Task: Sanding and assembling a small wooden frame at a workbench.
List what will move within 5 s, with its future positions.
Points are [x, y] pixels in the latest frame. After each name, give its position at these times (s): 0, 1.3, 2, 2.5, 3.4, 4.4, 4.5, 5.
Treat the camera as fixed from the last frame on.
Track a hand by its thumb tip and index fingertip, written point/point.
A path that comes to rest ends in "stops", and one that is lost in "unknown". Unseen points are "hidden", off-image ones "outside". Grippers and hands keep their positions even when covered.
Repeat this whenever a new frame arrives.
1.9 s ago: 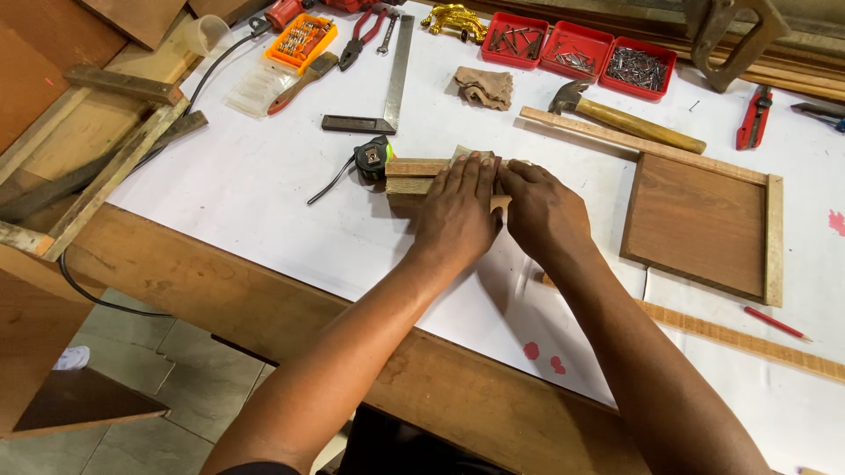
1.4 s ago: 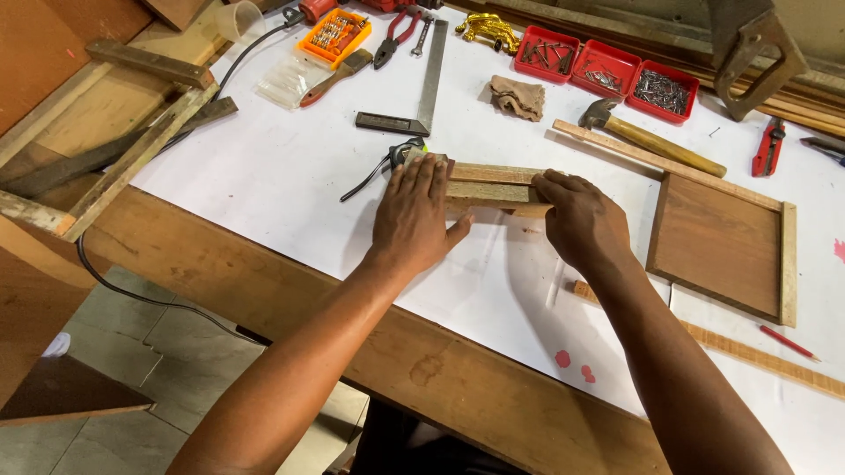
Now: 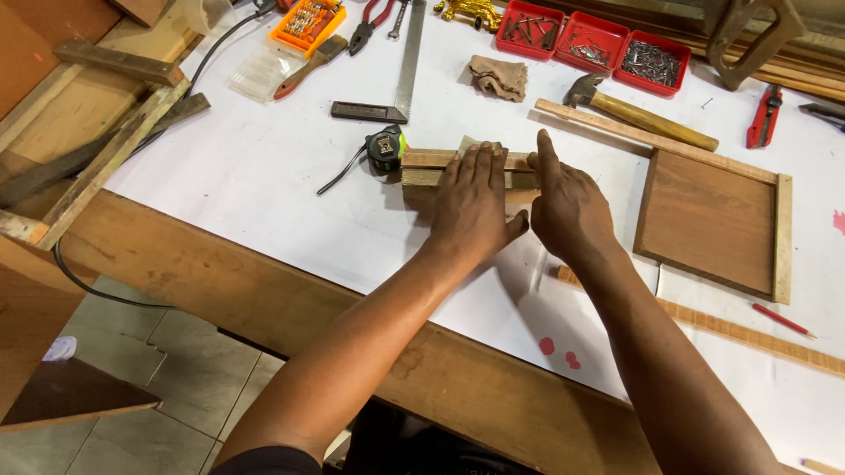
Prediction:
folded sandpaper: [475, 148] [498, 149] [454, 153] [460, 153] [503, 154] [501, 152] [477, 153] [460, 152]
short wooden strip: [452, 158] [462, 158] [486, 160] [492, 160] [469, 160] [468, 161] [505, 161] [493, 158]
notched wooden block: [425, 185] [433, 182] [496, 185] [498, 183] [440, 185] [436, 186] [511, 185] [501, 183]
left hand: [524, 216]/[496, 147] [543, 218]/[514, 149] [496, 219]/[470, 152] [491, 218]/[472, 153] [506, 192]/[516, 159] [509, 180]/[512, 163] [473, 185]/[478, 166] [473, 174]/[463, 171]
right hand: [551, 197]/[545, 132] [526, 208]/[541, 132] [558, 190]/[540, 136] [560, 185]/[541, 131] [563, 192]/[544, 132] [560, 190]/[544, 137] [560, 191]/[544, 138] [561, 197]/[547, 138]

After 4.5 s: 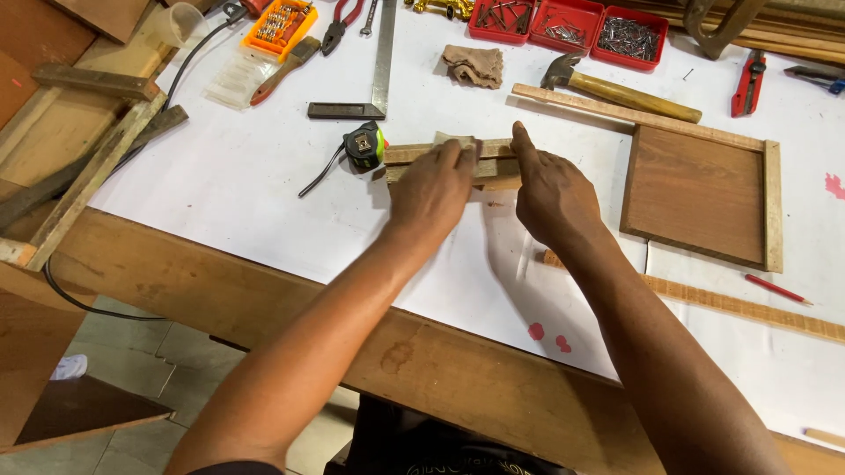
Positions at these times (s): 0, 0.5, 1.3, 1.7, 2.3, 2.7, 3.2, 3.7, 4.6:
folded sandpaper: [456, 144] [437, 144] [402, 141] [479, 138] [396, 145] [462, 139] [406, 143] [484, 138] [469, 137]
short wooden strip: [483, 149] [470, 148] [460, 152] [447, 153] [457, 151] [437, 155] [466, 150] [448, 150] [440, 153]
notched wooden block: [491, 173] [481, 172] [461, 174] [428, 179] [458, 175] [411, 181] [467, 173] [424, 176] [414, 179]
left hand: [454, 176]/[458, 157] [452, 165]/[442, 163] [404, 173]/[407, 158] [496, 177]/[495, 153] [405, 182]/[403, 166] [485, 168]/[478, 154] [409, 178]/[411, 158] [503, 174]/[501, 167] [486, 168]/[484, 157]
right hand: [541, 175]/[521, 123] [541, 182]/[523, 123] [539, 188]/[520, 128] [517, 180]/[524, 125] [545, 188]/[524, 122] [542, 189]/[521, 125] [554, 185]/[533, 122] [523, 181]/[524, 120] [543, 184]/[525, 122]

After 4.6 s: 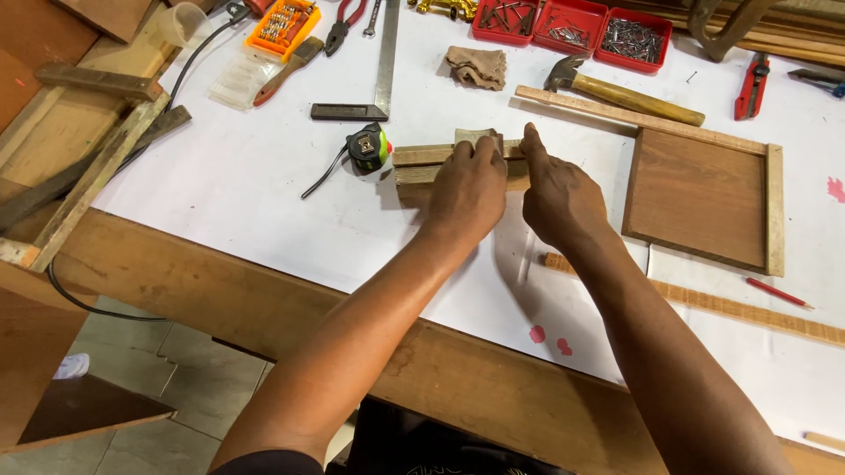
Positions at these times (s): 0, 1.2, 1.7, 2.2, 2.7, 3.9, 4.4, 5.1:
folded sandpaper: [475, 139] [493, 140] [425, 140] [497, 140] [417, 147] [486, 227] [479, 224] [479, 224]
short wooden strip: [446, 154] [453, 151] [476, 148] [456, 152] [473, 154] [474, 153] [472, 143] [469, 144]
notched wooden block: [420, 179] [421, 180] [477, 172] [426, 179] [474, 178] stops
left hand: [491, 169]/[490, 158] [496, 175]/[499, 164] [440, 172]/[439, 157] [500, 173]/[502, 166] [432, 180]/[432, 166] [483, 206]/[481, 180] [439, 144]/[441, 137] [438, 144]/[440, 136]
right hand: [548, 186]/[531, 125] [552, 186]/[534, 122] [561, 188]/[543, 121] [552, 188]/[537, 123] [557, 190]/[544, 128] [522, 191]/[514, 164] [509, 136]/[511, 137] [508, 142]/[507, 134]

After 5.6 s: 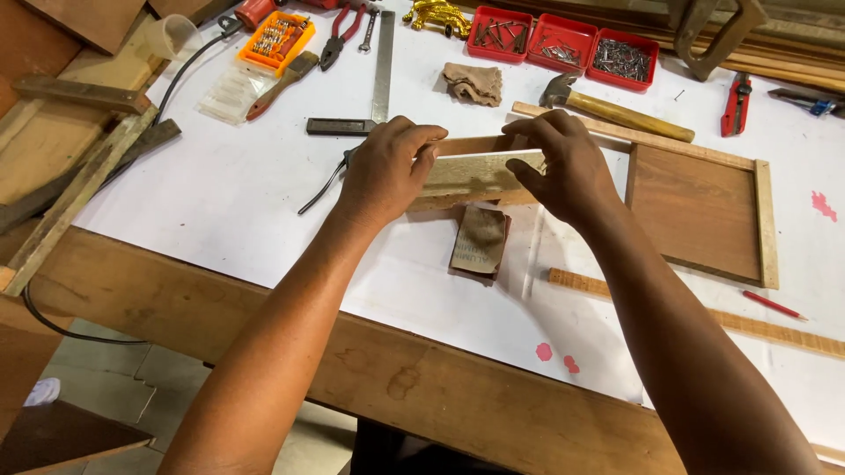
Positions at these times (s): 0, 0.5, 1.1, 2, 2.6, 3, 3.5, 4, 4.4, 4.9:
short wooden strip: [469, 145] [470, 160] [457, 169] [215, 179] [207, 188] [227, 171] [412, 156] [625, 186] [692, 206] [680, 217]
notched wooden block: [470, 179] [470, 179] [453, 189] [248, 195] [241, 174] [268, 155] [245, 169] stops
left hand: [434, 149]/[438, 134] [446, 168]/[424, 172] [445, 204]/[446, 157] [220, 217]/[195, 168] [201, 206]/[184, 187] [215, 190]/[196, 171] [389, 175]/[385, 149] [581, 194]/[590, 170] [644, 203]/[634, 194] [629, 208]/[616, 201]
right hand: [513, 166]/[509, 134] [508, 158]/[508, 145] [486, 187]/[485, 154] [265, 193]/[245, 161] [248, 188]/[228, 165] [268, 172]/[259, 149] [448, 165]/[456, 143] [653, 202]/[666, 188] [727, 219]/[736, 216] [708, 226]/[709, 215]

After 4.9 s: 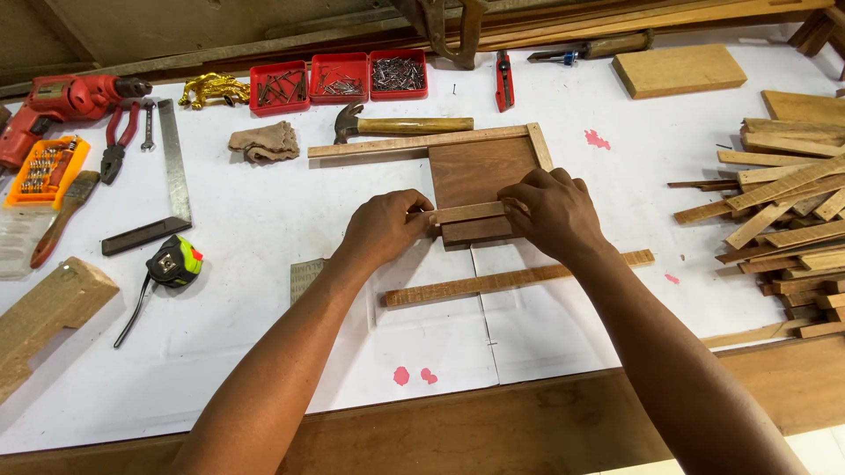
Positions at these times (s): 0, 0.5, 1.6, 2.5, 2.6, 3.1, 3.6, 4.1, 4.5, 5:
short wooden strip: [475, 211] [474, 223] [483, 216] [440, 231] [439, 233] [511, 153] [537, 181] [535, 177] [514, 185] [466, 234]
left hand: [434, 218]/[426, 214] [469, 230]/[454, 216] [525, 222]/[516, 210] [532, 225]/[525, 215] [529, 232]/[523, 215] [523, 193]/[535, 181] [537, 215]/[540, 182] [540, 219]/[538, 179] [517, 201]/[521, 192] [456, 230]/[451, 218]
right hand: [505, 209]/[505, 197] [551, 203]/[547, 189] [558, 200]/[561, 184] [547, 201]/[559, 182] [548, 199]/[559, 182] [544, 206]/[545, 205] [560, 201]/[560, 179] [559, 201]/[559, 179] [556, 206]/[558, 183] [490, 234]/[492, 230]

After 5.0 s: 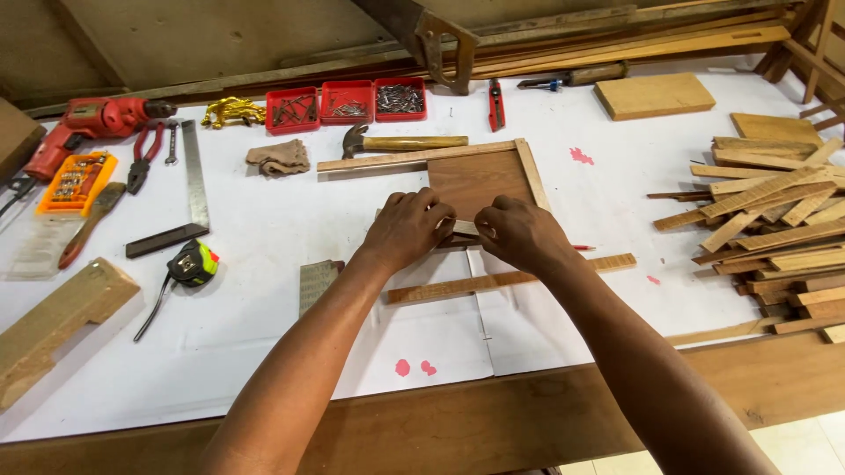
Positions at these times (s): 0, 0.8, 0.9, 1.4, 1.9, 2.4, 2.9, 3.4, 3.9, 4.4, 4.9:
short wooden strip: [459, 227] [324, 237] stops
long wooden strip: [508, 278] [488, 279] [480, 276] [457, 239] [417, 235] [404, 232] [413, 229] [416, 232] [420, 235] [423, 233] [389, 240]
left hand: [451, 227]/[447, 217] [456, 311]/[440, 291] [456, 307]/[445, 287] [393, 240]/[393, 238] [379, 250]/[375, 222] [504, 231]/[499, 203] [519, 218]/[518, 213] [533, 218]/[530, 210] [545, 225]/[535, 213] [547, 224]/[538, 215] [480, 219]/[474, 203]
right hand: [481, 230]/[483, 227] [476, 269]/[470, 252] [487, 284]/[487, 268] [470, 245]/[469, 235] [424, 237]/[424, 218] [543, 205]/[542, 191] [544, 227]/[548, 206] [547, 221]/[545, 205] [553, 217]/[550, 204] [555, 219]/[550, 209] [509, 203]/[506, 188]

